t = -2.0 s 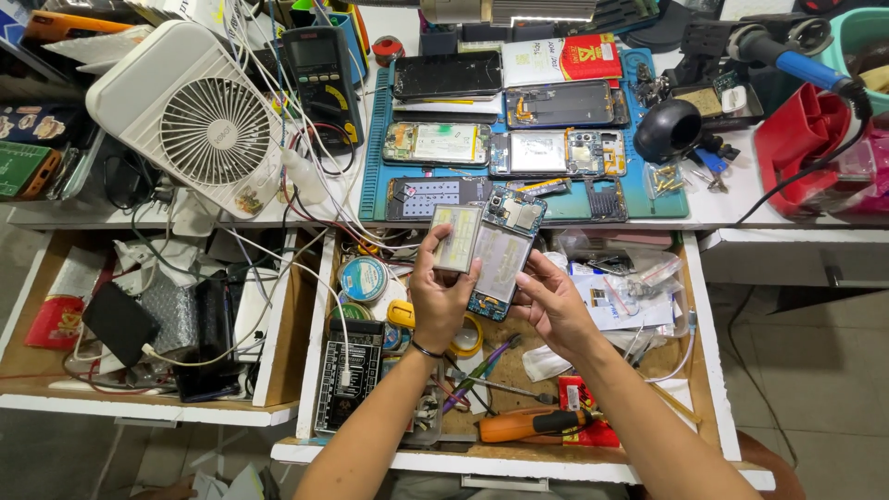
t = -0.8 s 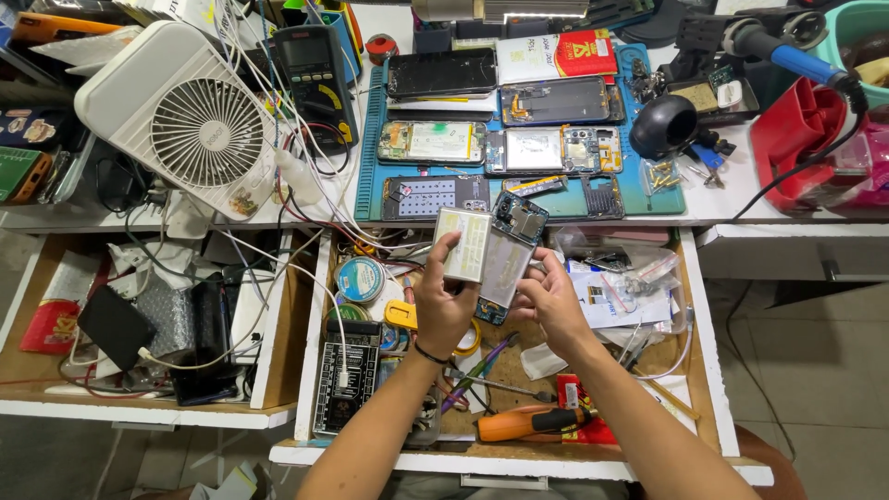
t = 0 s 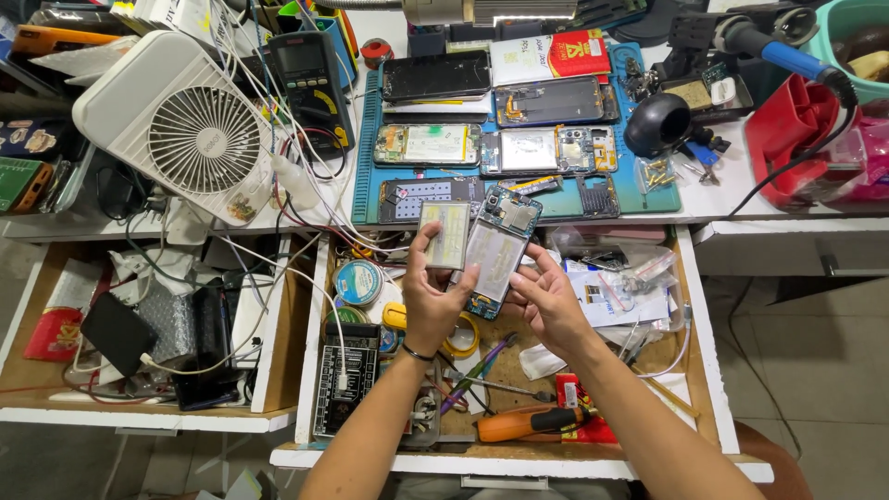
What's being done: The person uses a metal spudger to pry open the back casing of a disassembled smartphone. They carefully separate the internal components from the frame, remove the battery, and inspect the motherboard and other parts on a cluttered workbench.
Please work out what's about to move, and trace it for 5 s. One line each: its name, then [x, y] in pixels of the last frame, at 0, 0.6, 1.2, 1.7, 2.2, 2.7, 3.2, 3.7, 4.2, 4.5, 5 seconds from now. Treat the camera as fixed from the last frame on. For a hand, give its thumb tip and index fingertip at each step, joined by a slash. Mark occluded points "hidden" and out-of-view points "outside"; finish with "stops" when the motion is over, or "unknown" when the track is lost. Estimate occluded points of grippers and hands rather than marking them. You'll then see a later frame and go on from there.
opened smartphone chassis: [497, 253] [508, 246] [514, 244] [516, 245] [516, 246] [510, 246] [509, 247] [507, 249] [502, 252] [494, 259] [498, 261]
silver phone battery: [444, 235] [454, 266] [479, 259] [500, 255] [505, 257] [502, 258] [501, 260] [499, 261] [494, 263] [489, 268] [495, 274]
left hand: [479, 268]/[436, 224] [465, 262]/[470, 241] [493, 268]/[499, 245] [511, 281]/[503, 243] [510, 292]/[505, 244] [512, 300]/[500, 246] [510, 298]/[501, 248] [495, 284]/[498, 249] [487, 280]/[488, 240] [485, 277]/[460, 224] [491, 286]/[489, 253]

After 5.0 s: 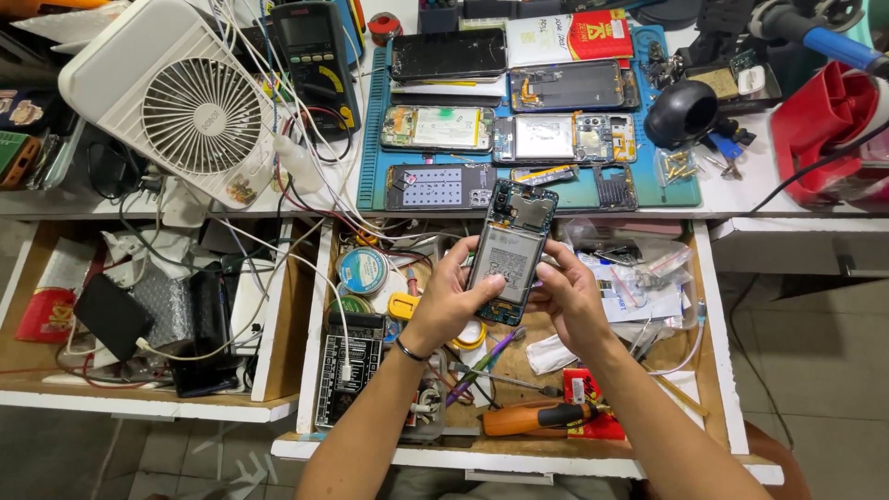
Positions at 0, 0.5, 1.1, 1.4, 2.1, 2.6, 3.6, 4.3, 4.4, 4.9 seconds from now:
opened smartphone chassis: [510, 251] [510, 263] [496, 276] [493, 279] stops
silver phone battery: [506, 265] [507, 277] [493, 293] [492, 295] stops
left hand: [503, 277]/[500, 243] [498, 264]/[504, 247] [479, 261]/[485, 254] [481, 256]/[486, 248] [481, 255]/[490, 251] [479, 252]/[487, 252] [483, 256]/[486, 255] [485, 257]/[488, 258] [486, 255]/[489, 255] [487, 255]/[489, 247]
right hand: [542, 266]/[530, 239] [526, 265]/[521, 250] [511, 278]/[502, 262] [511, 282]/[500, 267] [511, 279]/[499, 261] [510, 280]/[500, 262] [509, 281]/[499, 267] stops

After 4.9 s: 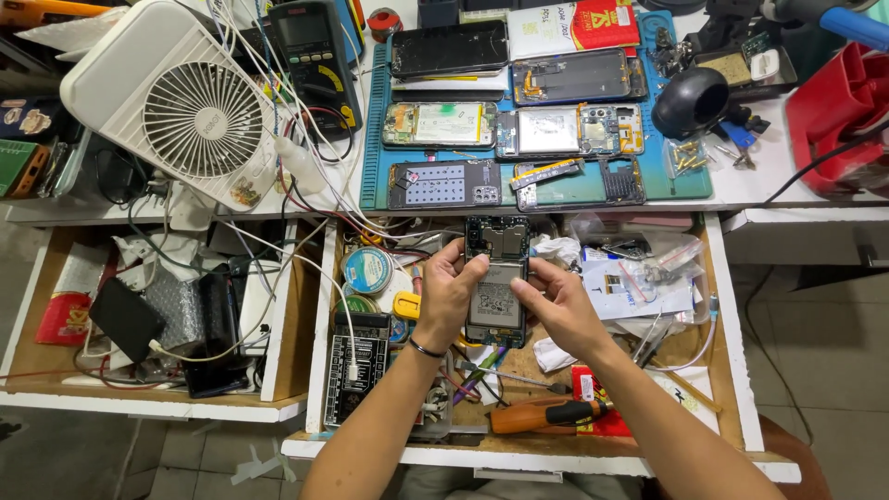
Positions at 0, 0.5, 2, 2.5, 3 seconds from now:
left hand: [491, 253]/[493, 245] [487, 255]/[490, 250] [484, 261]/[485, 259] stops

